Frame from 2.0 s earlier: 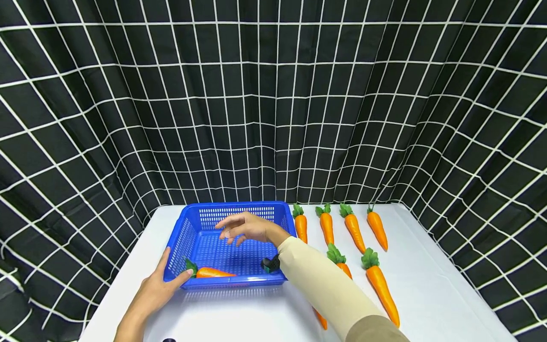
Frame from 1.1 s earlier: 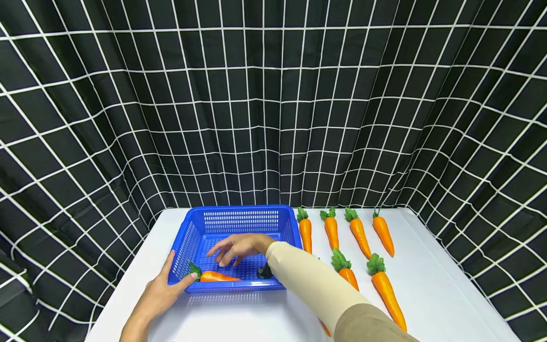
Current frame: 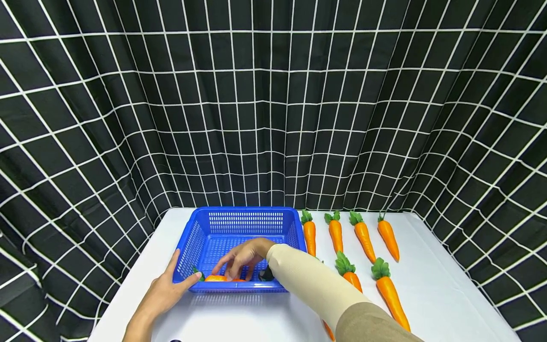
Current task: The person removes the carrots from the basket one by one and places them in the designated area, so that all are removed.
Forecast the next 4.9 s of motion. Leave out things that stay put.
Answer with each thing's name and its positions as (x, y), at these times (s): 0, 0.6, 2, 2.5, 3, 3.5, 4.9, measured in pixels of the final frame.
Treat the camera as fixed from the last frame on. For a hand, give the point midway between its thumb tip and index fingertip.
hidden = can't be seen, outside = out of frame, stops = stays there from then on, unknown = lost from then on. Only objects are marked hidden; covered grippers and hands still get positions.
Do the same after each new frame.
orange toy carrot with broad green leaves: (220, 278) (222, 276) (228, 252) (235, 255) (241, 252) (250, 258) (299, 257)
right hand: (227, 280) (226, 278) (233, 248) (240, 249) (247, 247) (257, 251) (309, 249)

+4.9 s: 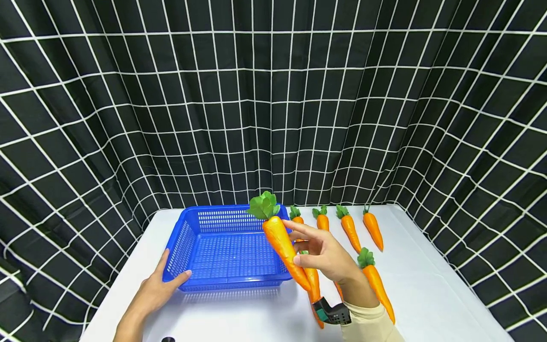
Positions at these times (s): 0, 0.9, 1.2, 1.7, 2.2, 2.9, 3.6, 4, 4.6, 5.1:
orange toy carrot with broad green leaves: (284, 247) (326, 246) (339, 244) (359, 247) (376, 251) (398, 256) (408, 267) (411, 273) (405, 278) (403, 279)
right hand: (294, 240) (335, 239) (350, 237) (370, 240) (387, 243) (408, 249) (417, 258) (417, 265) (410, 275) (412, 277)

